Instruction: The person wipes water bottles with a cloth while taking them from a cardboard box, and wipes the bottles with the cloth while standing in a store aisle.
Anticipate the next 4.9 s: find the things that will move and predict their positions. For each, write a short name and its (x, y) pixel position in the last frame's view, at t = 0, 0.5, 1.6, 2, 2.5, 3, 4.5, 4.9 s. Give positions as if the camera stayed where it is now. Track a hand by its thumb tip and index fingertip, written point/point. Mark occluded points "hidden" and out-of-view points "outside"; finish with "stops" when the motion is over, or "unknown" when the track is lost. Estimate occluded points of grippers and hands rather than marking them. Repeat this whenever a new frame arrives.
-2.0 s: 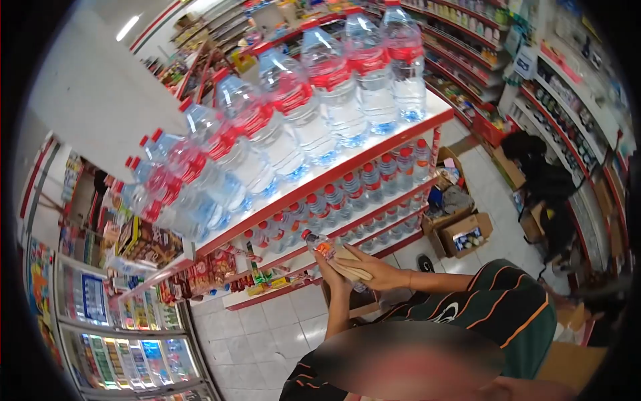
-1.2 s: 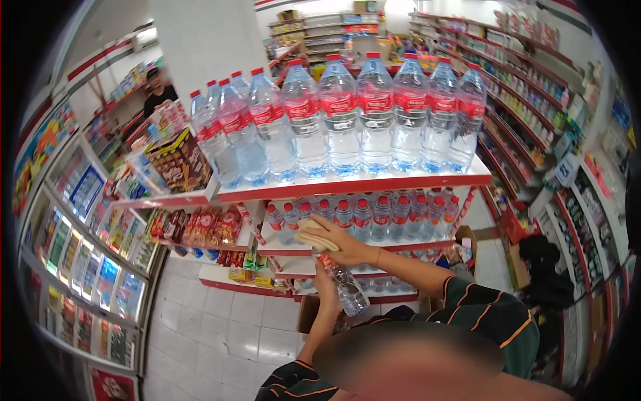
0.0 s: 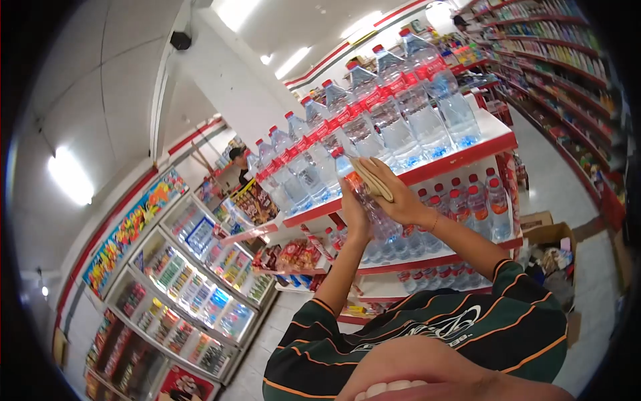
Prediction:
small clear water bottle with red cap and label: (367, 195) (379, 215) (317, 299) (302, 286) (314, 298) (381, 288) (313, 282) (340, 281)
folded beige cloth: (372, 177) (349, 185) (286, 266) (278, 288) (314, 291) (373, 252) (296, 275) (330, 266)
left hand: (339, 181)/(361, 173) (354, 191)/(372, 182) (301, 273)/(322, 272) (284, 285)/(299, 277) (287, 295)/(303, 283) (355, 258)/(373, 256) (300, 277)/(314, 270) (331, 275)/(349, 268)
right hand: (373, 195)/(364, 161) (356, 205)/(334, 175) (292, 277)/(280, 259) (285, 298)/(272, 282) (326, 303)/(301, 282) (375, 274)/(364, 243) (303, 287)/(291, 272) (343, 284)/(320, 262)

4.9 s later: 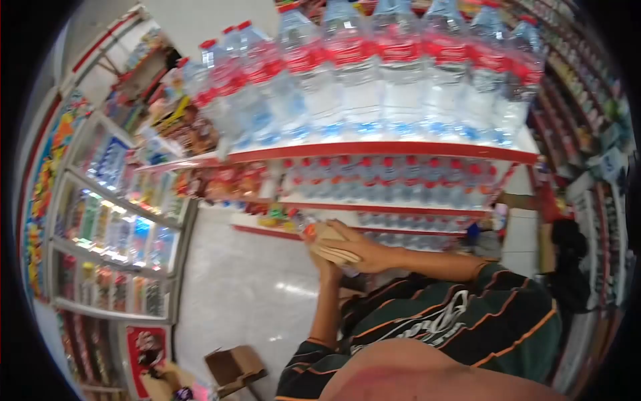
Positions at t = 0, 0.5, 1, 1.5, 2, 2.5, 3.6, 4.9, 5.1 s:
small clear water bottle with red cap and label: (325, 244) (358, 244) (335, 232) (309, 231) (311, 258) (304, 260) (281, 267) (307, 276) (307, 277)
folded beige cloth: (333, 245) (351, 218) (336, 231) (316, 228) (309, 238) (301, 256) (278, 246) (302, 257) (301, 270)
left hand: (314, 237)/(332, 226) (337, 223)/(352, 219) (315, 223)/(331, 215) (285, 216)/(305, 206) (292, 234)/(310, 225) (285, 246)/(294, 239) (255, 252)/(274, 243) (279, 259)/(296, 249) (278, 259)/(292, 251)
right hand: (350, 266)/(322, 243) (355, 235)/(339, 209) (343, 247)/(328, 220) (324, 247)/(304, 222) (311, 256)/(296, 228) (308, 273)/(288, 246) (284, 261)/(264, 239) (305, 272)/(284, 247) (308, 285)/(288, 261)

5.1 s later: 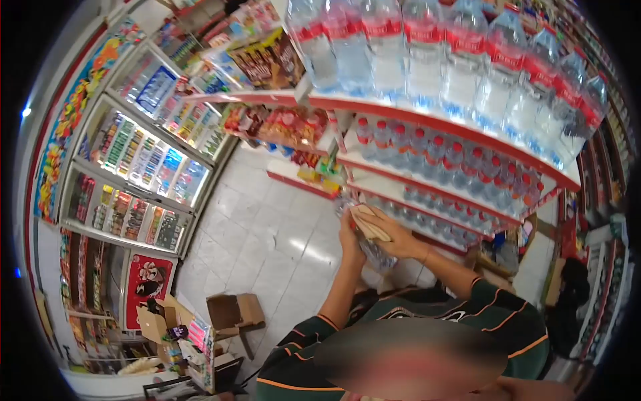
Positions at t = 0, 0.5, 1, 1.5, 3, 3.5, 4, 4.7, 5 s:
small clear water bottle with red cap and label: (366, 234) (357, 229) (374, 196) (395, 185) (397, 181) (397, 181) hidden hidden hidden
folded beige cloth: (370, 224) (369, 235) (386, 208) (386, 198) (376, 245) (374, 237) (371, 226) (394, 243) (407, 216)
small clear water bottle with red cap and label: hidden hidden (373, 239) (373, 239) (372, 237) (368, 233) (368, 246) (376, 225) (410, 231)
left hand: (343, 209)/(356, 205) (351, 217)/(356, 222) (374, 192)/(372, 188) (400, 181)/(393, 172) (375, 240)/(374, 234) (373, 235)/(370, 231) (360, 223)/(373, 226) (359, 206)/(375, 207) (389, 205)/(404, 204)
right hand: (371, 240)/(360, 212) (370, 248)/(363, 224) (383, 214)/(386, 200) (381, 199)/(389, 186) (374, 238)/(376, 239) (372, 236)/(370, 234) (371, 238)/(372, 214) (389, 258)/(388, 229) (401, 233)/(406, 203)

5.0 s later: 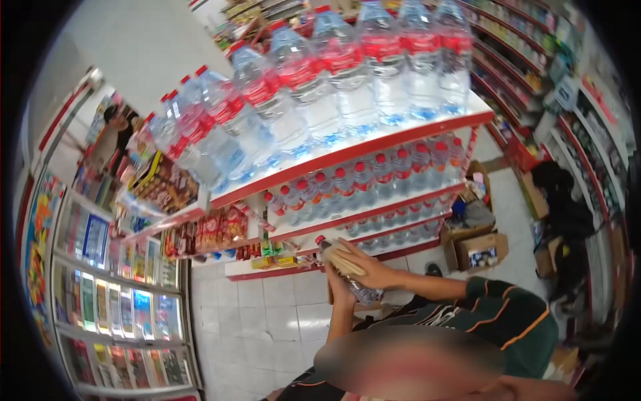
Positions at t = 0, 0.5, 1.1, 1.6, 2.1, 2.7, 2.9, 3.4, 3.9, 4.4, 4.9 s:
folded beige cloth: (343, 260) (332, 268) (353, 258) (336, 259) (344, 231) (346, 199) (317, 219) (336, 229) (360, 250) (347, 271) (370, 267)
small clear water bottle with red cap and label: (350, 273) (328, 278) (321, 264) (306, 276) (325, 248) (334, 226) (318, 247) (345, 271) (340, 292) (354, 306) (372, 297)
left hand: (324, 259)/(339, 248) (308, 258)/(321, 250) (298, 256)/(316, 247) (291, 266)/(308, 251) (304, 244)/(328, 233) (314, 217)/(337, 211) (300, 229)/(320, 217) (330, 245)/(359, 237) (332, 262)/(356, 265) (329, 263)/(347, 252) (346, 259)/(364, 253)
right hand: (347, 276)/(334, 249) (337, 281)/(323, 259) (357, 274)/(339, 249) (342, 275)/(319, 255) (343, 250)/(325, 226) (346, 211)/(334, 184) (322, 238)/(301, 210) (340, 243)/(322, 220) (353, 267)/(342, 244) (352, 283)/(337, 260) (368, 286)/(365, 256)

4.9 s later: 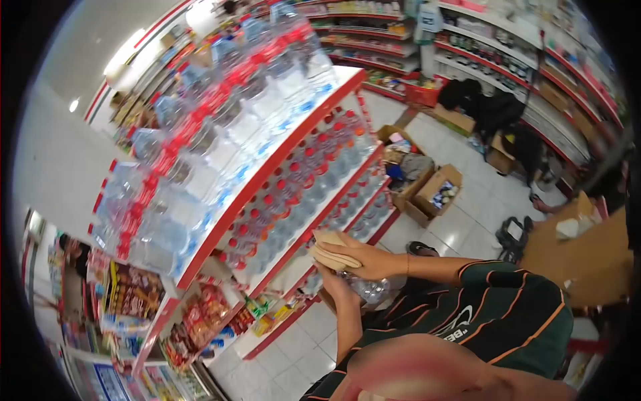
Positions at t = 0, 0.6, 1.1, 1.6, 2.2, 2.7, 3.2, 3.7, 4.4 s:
folded beige cloth: (334, 252) (369, 241) (343, 254) (301, 250) (314, 227) (298, 231) (291, 276) (335, 265) (331, 227)
small clear water bottle with red cap and label: (353, 275) (349, 245) (306, 263) (294, 292) (338, 258) (323, 253) (294, 274) (310, 289) (335, 269)
left hand: (313, 263)/(327, 249) (317, 228)/(339, 222) (269, 262)/(287, 248) (255, 301)/(269, 279) (305, 253)/(317, 246) (283, 246)/(297, 235) (263, 276)/(271, 260) (281, 292)/(293, 275) (308, 267)/(323, 254)
right hand: (345, 270)/(322, 245) (378, 254)/(355, 228) (361, 271)/(322, 260) (311, 258)/(285, 257) (323, 241)/(297, 220) (307, 245)/(283, 226) (306, 284)/(273, 279) (341, 275)/(318, 275) (335, 244)/(315, 229)

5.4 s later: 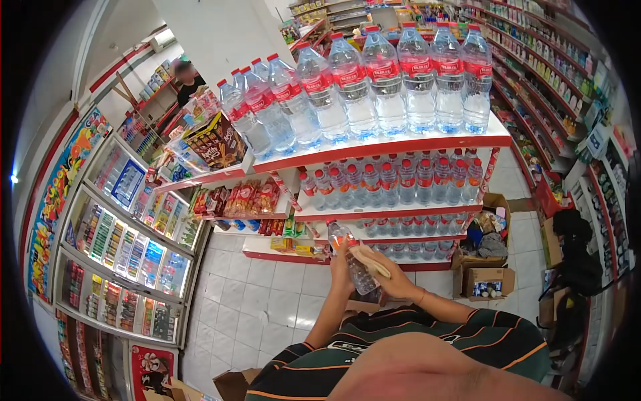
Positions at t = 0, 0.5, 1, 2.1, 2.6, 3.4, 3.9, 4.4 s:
folded beige cloth: (370, 262) (354, 260) (350, 258) (361, 278) (337, 239) (358, 244) (360, 208) (364, 224)
small clear water bottle with red cap and label: (353, 259) (337, 243) (339, 245) (342, 281) (349, 266) (357, 241) (369, 240) (361, 236)
left hand: (343, 240)/(354, 242) (320, 225)/(337, 227) (325, 228)/(343, 229) (320, 275)/(333, 258) (320, 250)/(334, 242) (339, 226)/(358, 226) (348, 217)/(363, 218) (347, 217)/(362, 215)
right hand: (369, 270)/(362, 249) (351, 270)/(345, 247) (347, 270)/(344, 247) (371, 288)/(348, 272) (338, 259)/(324, 233) (359, 262)/(349, 232) (356, 226)/(352, 194) (365, 244)/(356, 211)

